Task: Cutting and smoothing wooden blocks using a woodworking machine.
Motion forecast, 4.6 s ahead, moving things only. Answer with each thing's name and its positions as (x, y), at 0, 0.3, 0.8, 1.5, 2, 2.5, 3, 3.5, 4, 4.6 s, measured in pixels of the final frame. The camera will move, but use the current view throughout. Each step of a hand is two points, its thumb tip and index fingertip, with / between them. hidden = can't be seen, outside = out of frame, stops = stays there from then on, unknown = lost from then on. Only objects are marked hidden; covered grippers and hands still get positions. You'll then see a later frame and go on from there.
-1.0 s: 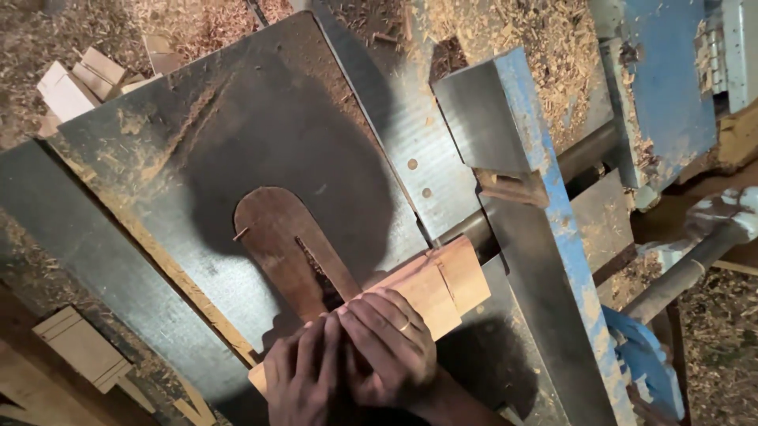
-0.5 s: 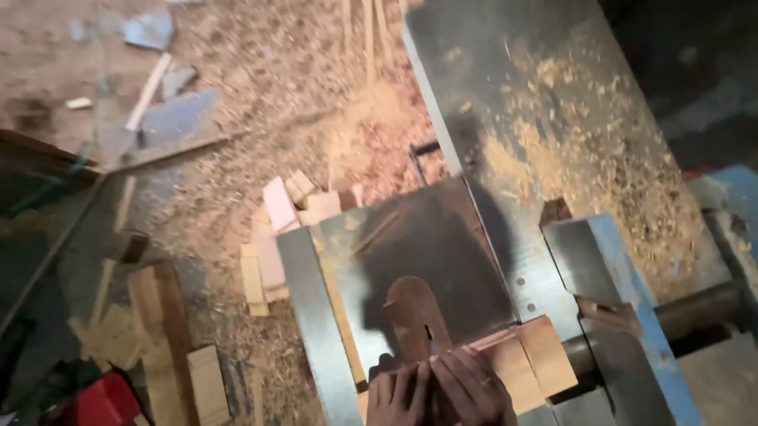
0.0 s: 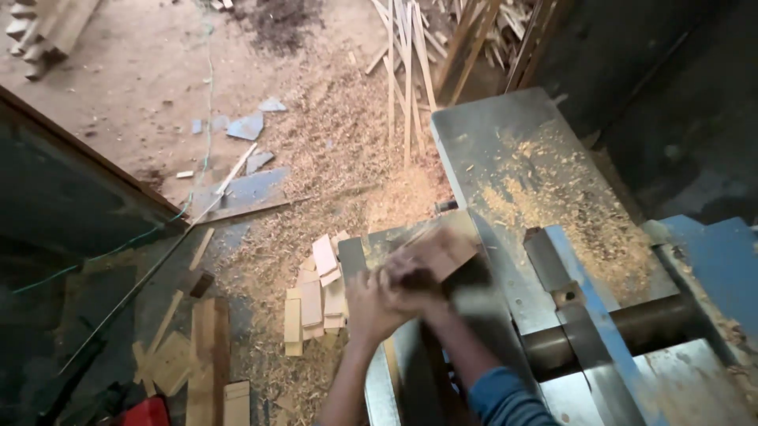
light wooden block with notched ends: (420, 270) (443, 397) (495, 420) (494, 389) outside outside (483, 411) (482, 372) (480, 364) (478, 347)
left hand: (418, 312)/(379, 265) (408, 417)/(391, 381) outside/(459, 404) (468, 420)/(467, 381) outside unknown
right hand: (384, 300)/(381, 284) (404, 403)/(404, 379) (472, 422)/(475, 393) (476, 387)/(479, 365) (508, 394)/(511, 375) outside (454, 407)/(457, 380) (467, 373)/(470, 352) (467, 363)/(469, 344) (463, 348)/(460, 332)

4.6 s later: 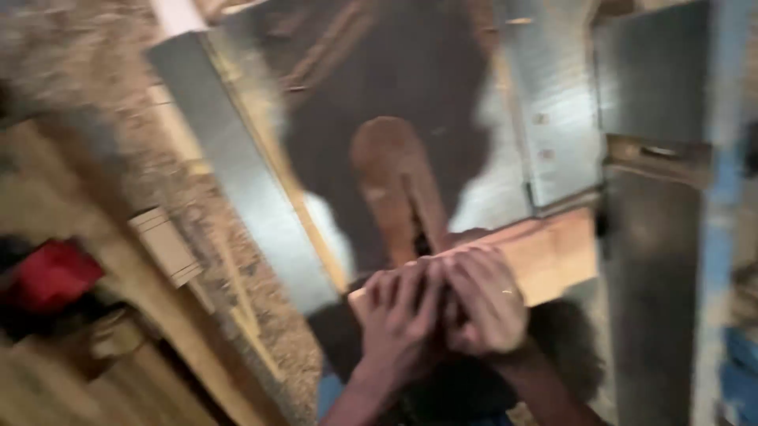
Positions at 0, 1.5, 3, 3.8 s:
light wooden block with notched ends: (480, 275) (264, 232) (237, 265) hidden
left hand: (444, 312)/(433, 262) (241, 275)/(240, 246) (239, 291)/(252, 277) (172, 271)/(183, 276)
right hand: (457, 288)/(452, 262) (422, 409)/(409, 391) (276, 263)/(278, 266) unknown

